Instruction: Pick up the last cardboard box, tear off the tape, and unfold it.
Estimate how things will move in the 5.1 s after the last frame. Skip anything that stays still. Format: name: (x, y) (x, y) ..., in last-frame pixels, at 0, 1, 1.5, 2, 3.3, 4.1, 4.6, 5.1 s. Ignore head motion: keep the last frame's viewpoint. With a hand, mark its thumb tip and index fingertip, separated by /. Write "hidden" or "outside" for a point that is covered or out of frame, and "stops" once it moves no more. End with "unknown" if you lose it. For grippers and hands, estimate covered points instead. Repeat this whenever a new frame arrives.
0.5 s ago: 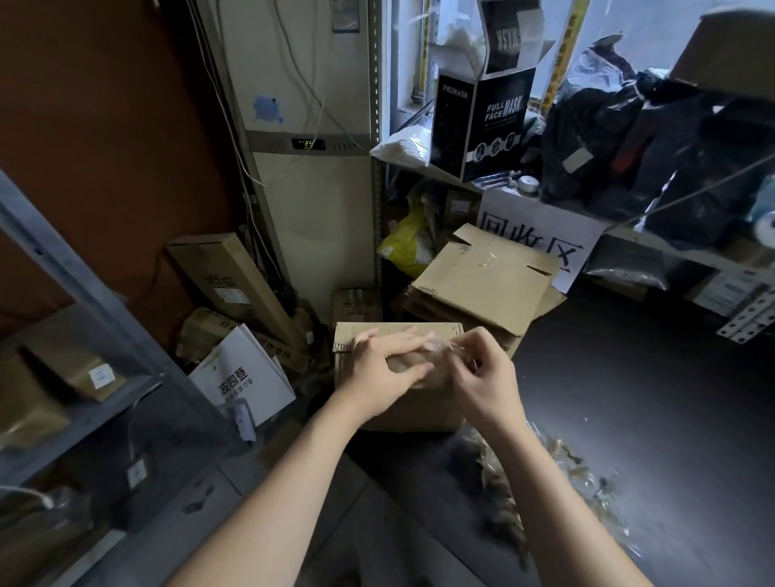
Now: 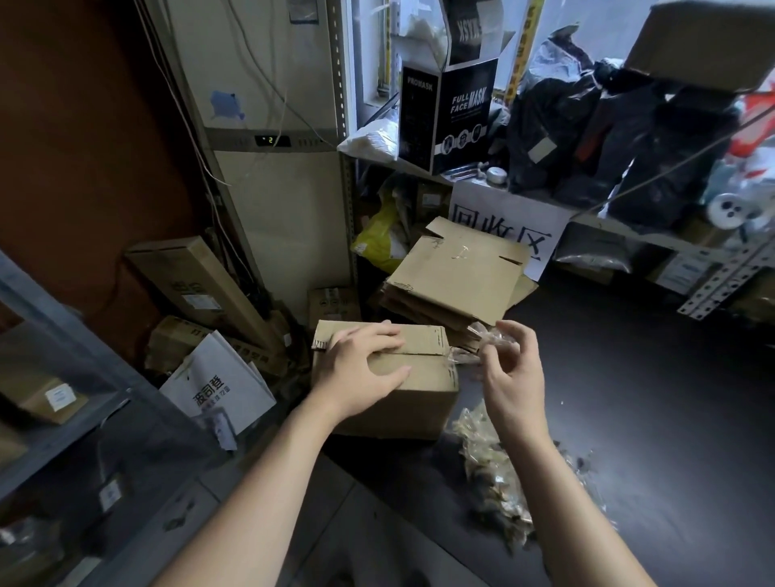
small brown cardboard box: (387, 375) (386, 377) (385, 379) (380, 370) (381, 372) (352, 344) (351, 332) (356, 334)
crumpled strip of clear tape: (483, 341) (452, 354) (475, 374) (508, 412) hidden hidden hidden hidden
left hand: (410, 367)/(406, 339) (410, 371)/(404, 342) (417, 373)/(403, 341) (410, 349)/(396, 324) (370, 329)/(373, 308) (319, 350)/(291, 311) (328, 362)/(289, 323) (324, 352)/(308, 300)
right hand: (488, 342)/(495, 325) (466, 358)/(472, 346) (496, 378)/(492, 373) (541, 418)/(527, 409) (445, 392)/(461, 361) (407, 350)/(429, 342) (364, 371)/(414, 336) (375, 372)/(414, 327)

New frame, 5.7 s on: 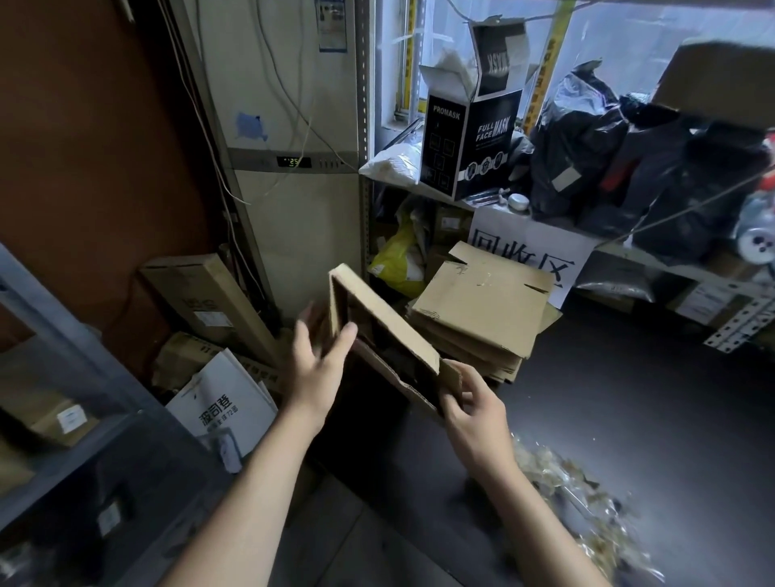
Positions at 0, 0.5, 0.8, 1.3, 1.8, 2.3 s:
small brown cardboard box: (387, 343) (384, 317) (378, 326) (411, 314) (486, 293) (478, 290)
left hand: (356, 323)/(325, 305) (423, 365)/(390, 309) (411, 366)/(392, 335) (360, 334)/(361, 296) (435, 296)/(415, 278) (431, 297)/(423, 277)
right hand: (445, 395)/(437, 365) (410, 380)/(405, 356) (399, 390)/(397, 363) (453, 374)/(474, 348) (519, 347)/(547, 325) (506, 323)/(534, 315)

